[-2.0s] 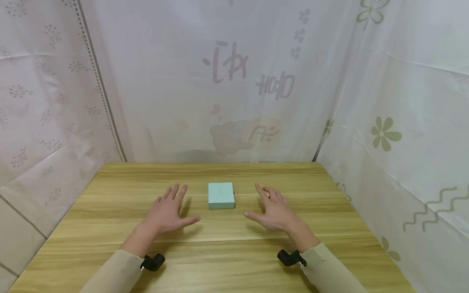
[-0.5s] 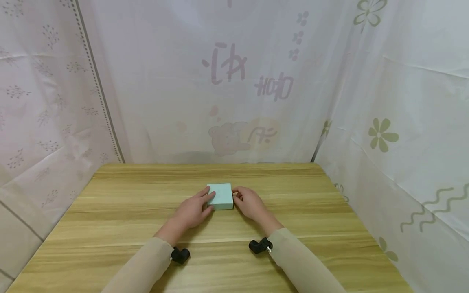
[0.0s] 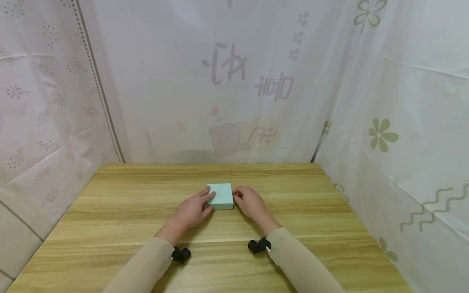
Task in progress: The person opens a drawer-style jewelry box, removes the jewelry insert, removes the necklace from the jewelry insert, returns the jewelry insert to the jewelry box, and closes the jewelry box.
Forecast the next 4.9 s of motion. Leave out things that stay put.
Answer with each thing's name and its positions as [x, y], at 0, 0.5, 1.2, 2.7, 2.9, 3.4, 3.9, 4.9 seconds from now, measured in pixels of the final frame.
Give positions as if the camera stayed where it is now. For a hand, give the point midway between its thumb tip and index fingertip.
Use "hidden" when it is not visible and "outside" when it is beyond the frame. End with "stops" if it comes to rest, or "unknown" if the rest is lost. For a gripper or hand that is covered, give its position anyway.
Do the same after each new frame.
right hand: [241, 196] [241, 195] [242, 197] [245, 197] [246, 197] [250, 197] [254, 197] [258, 196]

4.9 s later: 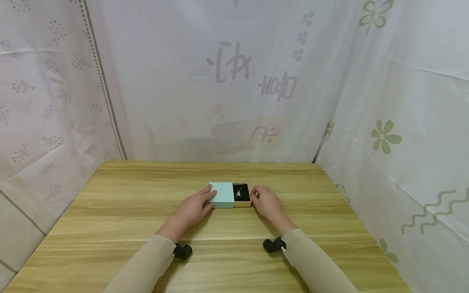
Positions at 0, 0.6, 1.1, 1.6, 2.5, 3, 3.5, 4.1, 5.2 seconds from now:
black square jewelry insert: [241, 192] [241, 192] [241, 192] [241, 192] [243, 193] [241, 193] [242, 193] [244, 192] [248, 183]
silver pendant necklace: [239, 192] [239, 192] [239, 192] [239, 192] [239, 192] [239, 192] [242, 192] [243, 191] [247, 183]
right hand: [260, 196] [263, 196] [264, 196] [265, 194] [256, 190] [257, 191] [257, 186] [258, 186] [263, 178]

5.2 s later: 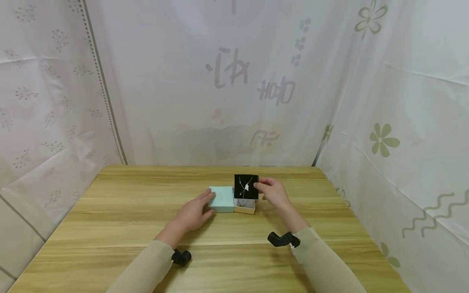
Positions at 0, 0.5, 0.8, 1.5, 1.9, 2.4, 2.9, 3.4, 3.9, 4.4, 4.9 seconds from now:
black square jewelry insert: [246, 186] [242, 178] [238, 174] [228, 173] [224, 173] [223, 173] [224, 174] [225, 181] [223, 185] [224, 187] [225, 191]
silver pendant necklace: [246, 186] [243, 179] [238, 176] [228, 176] [224, 175] [225, 174] [226, 176] [224, 170] [210, 165] [196, 159] [187, 152]
left hand: [223, 202] [221, 187] [224, 176] [230, 173] [231, 177] [232, 179] [232, 181] [230, 174] [216, 156] [199, 141] [187, 136]
right hand: [263, 182] [260, 175] [256, 171] [246, 171] [242, 170] [240, 170] [240, 173] [240, 176] [241, 180] [242, 182] [243, 185]

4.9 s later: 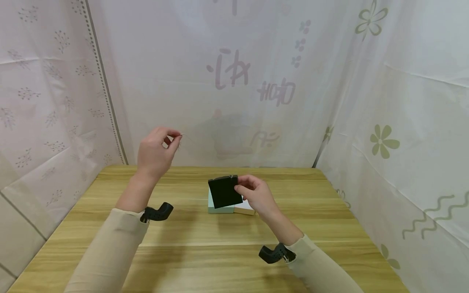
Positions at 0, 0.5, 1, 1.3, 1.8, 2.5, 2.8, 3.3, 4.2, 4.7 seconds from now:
black square jewelry insert: [225, 191] [226, 191] [228, 190] [229, 190] [231, 189] [232, 190] [233, 190] [234, 190] [239, 188] [243, 188]
silver pendant necklace: [188, 152] [180, 150] [174, 161] [173, 173] [173, 191] [171, 202] [172, 202] [168, 203] stops
left hand: [188, 137] [183, 137] [178, 150] [178, 160] [169, 172] [171, 195] [171, 202] [171, 201] [216, 197] [224, 204]
right hand: [243, 186] [244, 186] [246, 185] [247, 185] [249, 184] [250, 185] [251, 185] [252, 185] [256, 183] [260, 183]

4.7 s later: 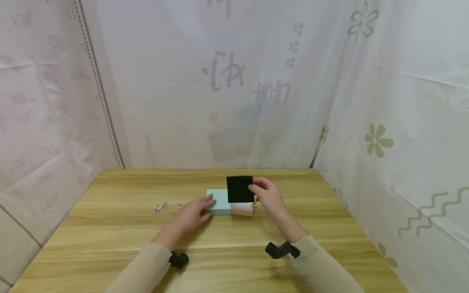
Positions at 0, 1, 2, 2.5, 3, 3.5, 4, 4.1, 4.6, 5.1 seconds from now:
black square jewelry insert: [240, 189] [242, 191] [245, 200] [242, 199] [240, 199] stops
right hand: [257, 184] [261, 186] [263, 195] [260, 195] [257, 197] [255, 200] [255, 201] [255, 202] [260, 197] [260, 202]

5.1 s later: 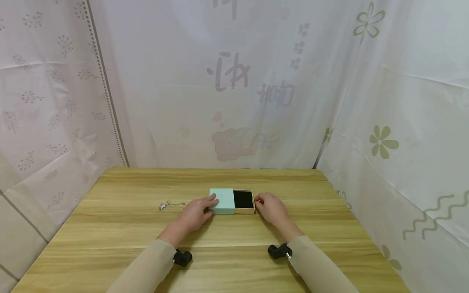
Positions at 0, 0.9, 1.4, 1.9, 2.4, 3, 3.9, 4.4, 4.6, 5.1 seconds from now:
mint green drawer-style jewelry box: [224, 202] [224, 202] [224, 201] [223, 201] [223, 201] [222, 201] [222, 201] [222, 201] [220, 196] [214, 182]
right hand: [263, 203] [260, 202] [258, 202] [250, 203] [248, 202] [245, 202] [245, 200] [252, 199] stops

